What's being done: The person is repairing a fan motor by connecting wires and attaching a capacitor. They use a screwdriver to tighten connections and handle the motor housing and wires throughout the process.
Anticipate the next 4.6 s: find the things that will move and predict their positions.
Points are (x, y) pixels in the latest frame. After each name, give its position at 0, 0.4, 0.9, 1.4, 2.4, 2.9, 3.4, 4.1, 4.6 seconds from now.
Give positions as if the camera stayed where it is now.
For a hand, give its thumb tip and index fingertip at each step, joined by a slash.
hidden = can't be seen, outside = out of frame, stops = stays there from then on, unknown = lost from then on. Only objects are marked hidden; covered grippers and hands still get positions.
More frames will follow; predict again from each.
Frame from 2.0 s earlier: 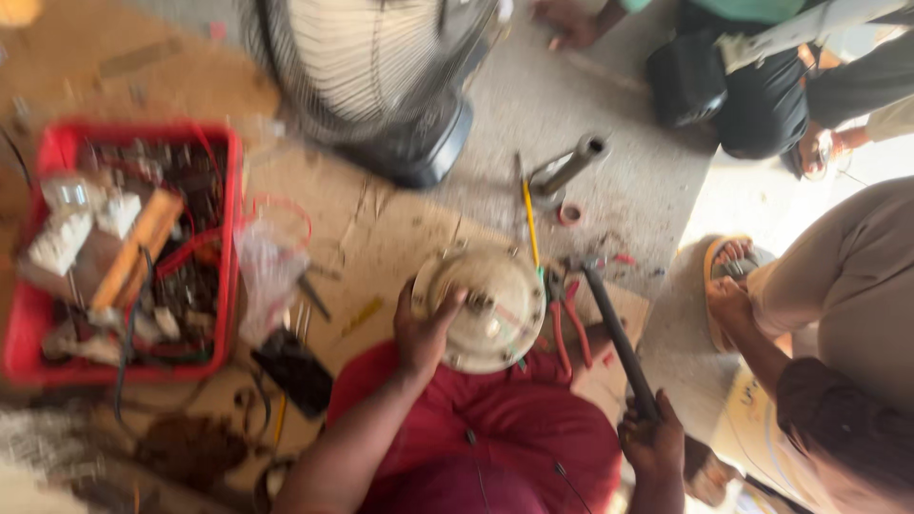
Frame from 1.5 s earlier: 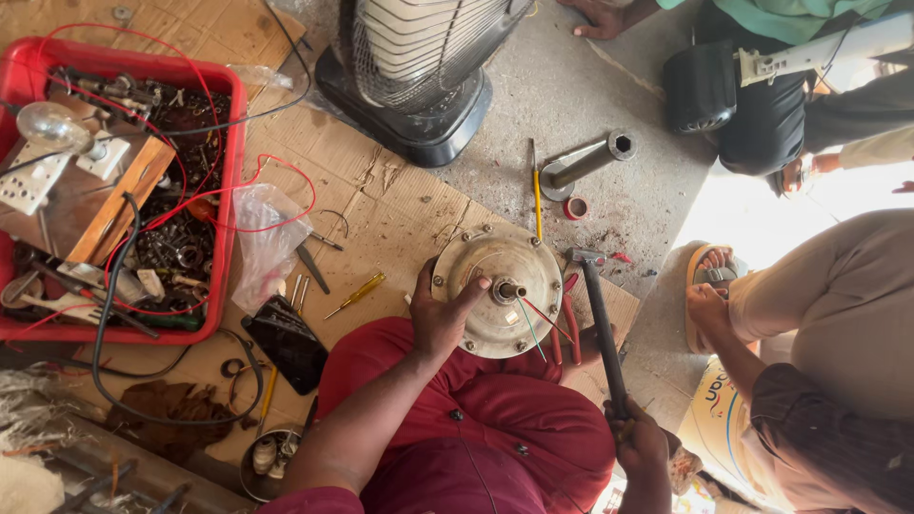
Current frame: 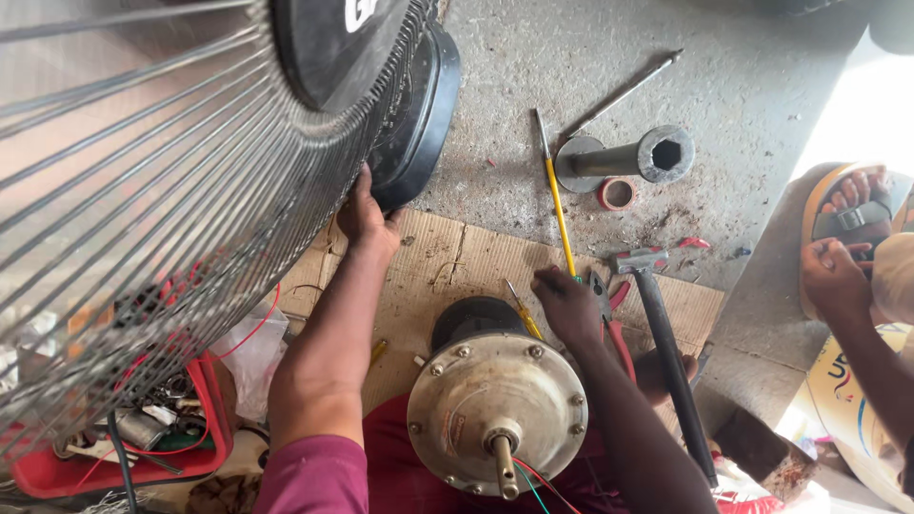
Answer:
round beige fan motor with wires: (497, 414) (497, 414) (497, 414) (497, 414) (497, 414) (497, 414) (512, 370) (521, 365) (527, 352)
black table fan with wire cage: (243, 157) (278, 108) (237, 41) (257, 68) (316, 106) (371, 352) stops
small beige plastic clamp: hidden hidden hidden (484, 182) (591, 243) (606, 311) (684, 372) (603, 373) (523, 385)
left hand: (362, 163)/(359, 177) (361, 145)/(367, 154) (353, 132)/(369, 137) (354, 136)/(371, 142) (367, 161)/(363, 169) (391, 216)/(393, 216) (528, 428)/(538, 400) (539, 398)/(524, 382) (514, 399)/(515, 381)
right hand: (534, 287)/(539, 276) (491, 229)/(491, 216) (409, 195)/(404, 162) (479, 196)/(467, 192) (580, 274)/(585, 239) (615, 319)/(604, 296) (688, 376)/(684, 370) (621, 399)/(618, 389) (543, 386)/(541, 362)

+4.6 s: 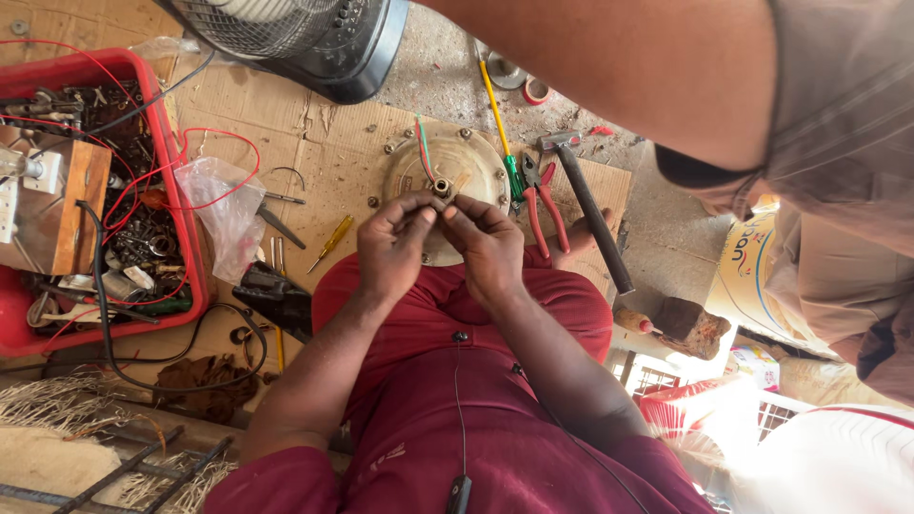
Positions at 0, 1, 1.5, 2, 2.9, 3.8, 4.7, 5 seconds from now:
round beige fan motor with wires: (446, 186) (440, 204) stops
small beige plastic clamp: (440, 208) (444, 207) (447, 208) (448, 206) (431, 227) (430, 219) (447, 230) (445, 228)
small yellow-handled screwdriver: hidden hidden hidden hidden hidden (546, 252) (501, 255) (496, 252)
left hand: (429, 213)/(430, 196) (442, 217)/(434, 204) (444, 218)/(436, 204) (445, 219)/(436, 207) (449, 225)/(428, 206) (444, 215)/(422, 197) (463, 229)/(442, 208) (464, 228)/(442, 207)
right hand: (458, 213)/(459, 200) (464, 208)/(460, 198) (464, 204)/(460, 199) (468, 203)/(461, 202) (499, 234)/(495, 223) (555, 244)/(538, 228) (503, 269)/(506, 249) (509, 257)/(500, 248)

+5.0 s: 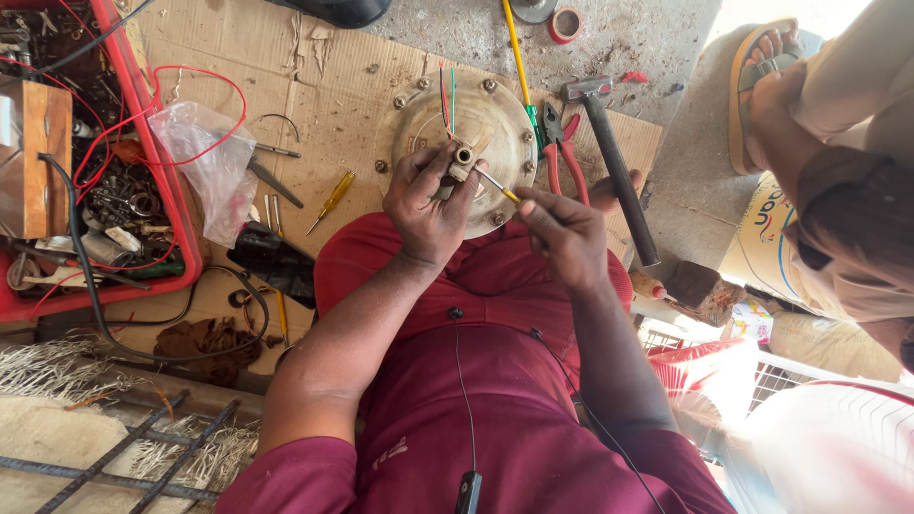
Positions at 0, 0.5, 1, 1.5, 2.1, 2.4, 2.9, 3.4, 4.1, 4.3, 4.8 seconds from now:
small beige plastic clamp: (458, 168) (460, 163) (458, 165) (461, 166) (462, 164) (461, 164) (462, 162) (461, 160) (461, 161) (457, 160) (456, 148)
small yellow-handled screwdriver: (511, 196) (509, 194) (508, 197) (512, 197) (506, 195) (512, 199) (511, 195) (510, 191) (513, 189) (516, 203) (497, 176)
left hand: (480, 169)/(457, 143) (479, 165)/(457, 139) (478, 165)/(458, 139) (478, 165)/(458, 139) (480, 164)/(459, 138) (481, 164)/(459, 137) (481, 162)/(460, 136) (480, 164)/(461, 138) (480, 161)/(460, 135) (476, 159)/(458, 137) (461, 149)/(444, 122)
right hand: (528, 205)/(518, 194) (524, 195)/(516, 192) (519, 200)/(509, 201) (515, 214)/(520, 192) (514, 206)/(511, 204) (521, 194)/(510, 201) (515, 211)/(516, 189) (520, 193)/(516, 190) (512, 201)/(517, 182) (522, 186)/(506, 205) (502, 194)/(507, 175)

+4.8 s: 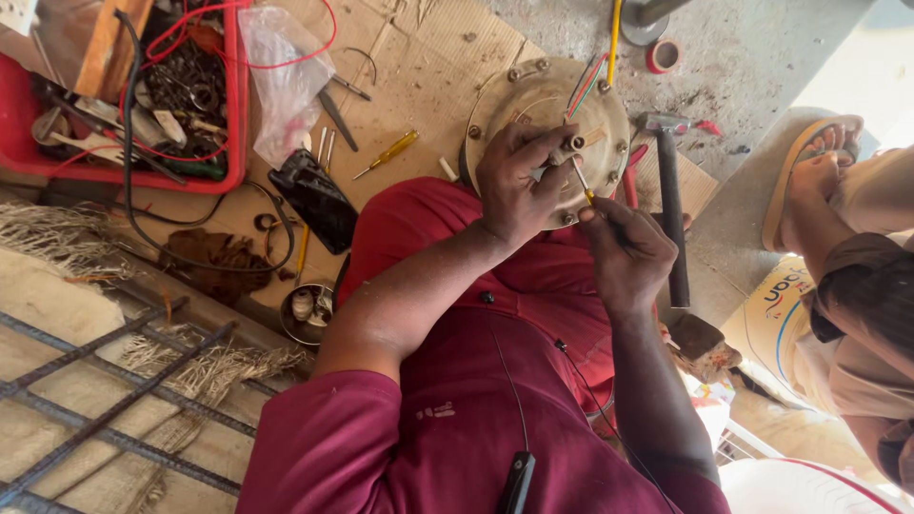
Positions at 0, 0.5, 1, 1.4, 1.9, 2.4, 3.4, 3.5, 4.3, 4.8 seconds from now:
round beige fan motor with wires: (547, 140) (547, 140) (547, 140) (547, 140) (547, 140) (575, 140) (572, 151) stops
small beige plastic clamp: (561, 154) (556, 156) (561, 160) (558, 149) (562, 151) (587, 158) stops
small yellow-handled screwdriver: (590, 196) (580, 201) (581, 208) (578, 194) (585, 193) (661, 147) (580, 282) (576, 280) (575, 267) (577, 270)
left hand: (572, 158)/(571, 126) (575, 156)/(572, 130) (578, 166)/(579, 138) (574, 156)/(575, 128) (575, 162)/(573, 133) (585, 172)/(586, 146) (456, 92)/(443, 60) (449, 103)/(438, 75) (445, 155)/(431, 136) (507, 114)/(503, 85)
right hand: (587, 215)/(600, 198) (593, 214)/(588, 199) (579, 228)/(587, 214) (591, 210)/(584, 198) (585, 215)/(591, 193) (625, 174)/(637, 123) (561, 299)/(562, 285) (560, 296)/(561, 284) (564, 275)/(562, 269) (565, 270)/(564, 263)

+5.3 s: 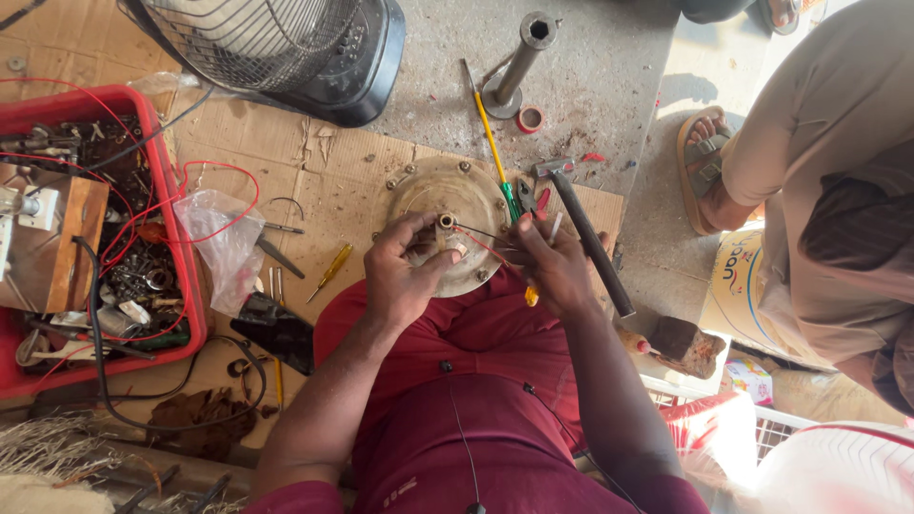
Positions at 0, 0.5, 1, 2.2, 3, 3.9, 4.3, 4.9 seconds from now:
round beige fan motor with wires: (446, 226) (440, 231) (439, 230) (442, 225) (413, 223) (422, 204) (418, 209) (418, 217)
small beige plastic clamp: (434, 230) (428, 235) (433, 231) (426, 215) (426, 215) (426, 215) (408, 205) hidden
small yellow-handled screwdriver: (540, 271) (510, 273) (499, 301) (549, 319) (464, 275) (517, 299) (503, 297) (507, 307)
left hand: (457, 255)/(437, 217) (434, 253)/(425, 223) (424, 222)/(420, 202) (436, 273)/(421, 241) (428, 316)/(431, 311) (389, 290)/(393, 289) (412, 232)/(390, 207) (445, 206)/(413, 187)
right hand: (527, 226)/(514, 235) (477, 248)/(469, 250) (471, 277)/(465, 284) (530, 291)/(528, 294) (439, 241)/(436, 244) (497, 280)/(498, 280) (486, 282)/(485, 277) (492, 293)/(490, 288)

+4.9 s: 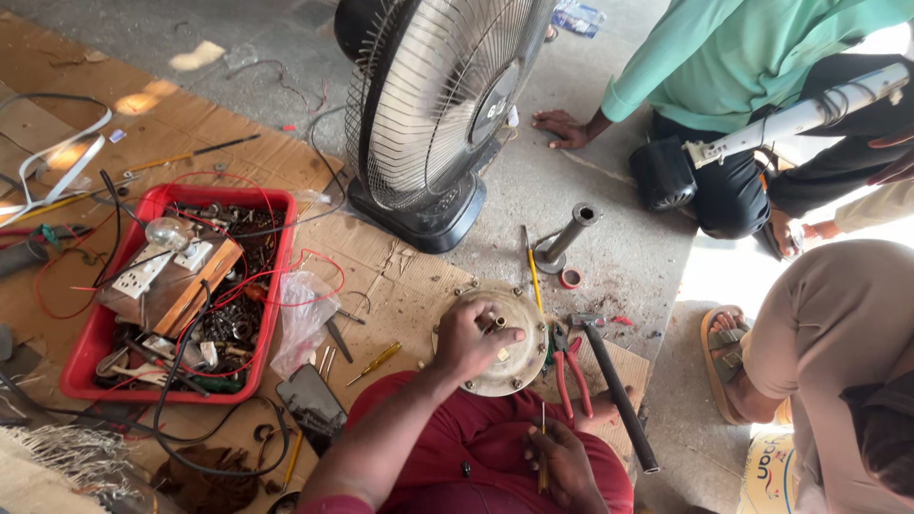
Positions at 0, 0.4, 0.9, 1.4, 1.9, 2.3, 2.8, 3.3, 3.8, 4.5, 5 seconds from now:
round beige fan motor with wires: (490, 338) (510, 345) (515, 338) (497, 335) (500, 338) (518, 341) (518, 341) (518, 341) (518, 341) (518, 341) (531, 363)
small yellow-handled screwdriver: (543, 450) (557, 456) (559, 377) (528, 363) (537, 349) (563, 402) (618, 481) (622, 475) (624, 433) (561, 415) (585, 368)
white capacitor with two leads: hidden hidden hidden hidden hidden hidden (246, 371) (231, 428) (262, 449) (473, 405) (513, 392)
left hand: (521, 335)/(499, 313) (523, 353)/(499, 302) (495, 357)/(500, 354) (471, 365)/(479, 367) (461, 369)/(467, 373) (221, 321)/(207, 311) (245, 360)/(240, 365) (224, 418)/(221, 416) (272, 429)/(272, 423) (468, 413)/(467, 397) (505, 397)/(505, 387)
right hand: (532, 430)/(530, 426) (546, 435)/(545, 436) (537, 350)/(541, 328) (509, 338)/(513, 319) (505, 339)/(506, 295) (570, 375)/(571, 355) (606, 457)/(598, 435) (608, 437)/(608, 433) (621, 394)/(620, 397) (537, 413)/(544, 383) (549, 368)/(549, 342)

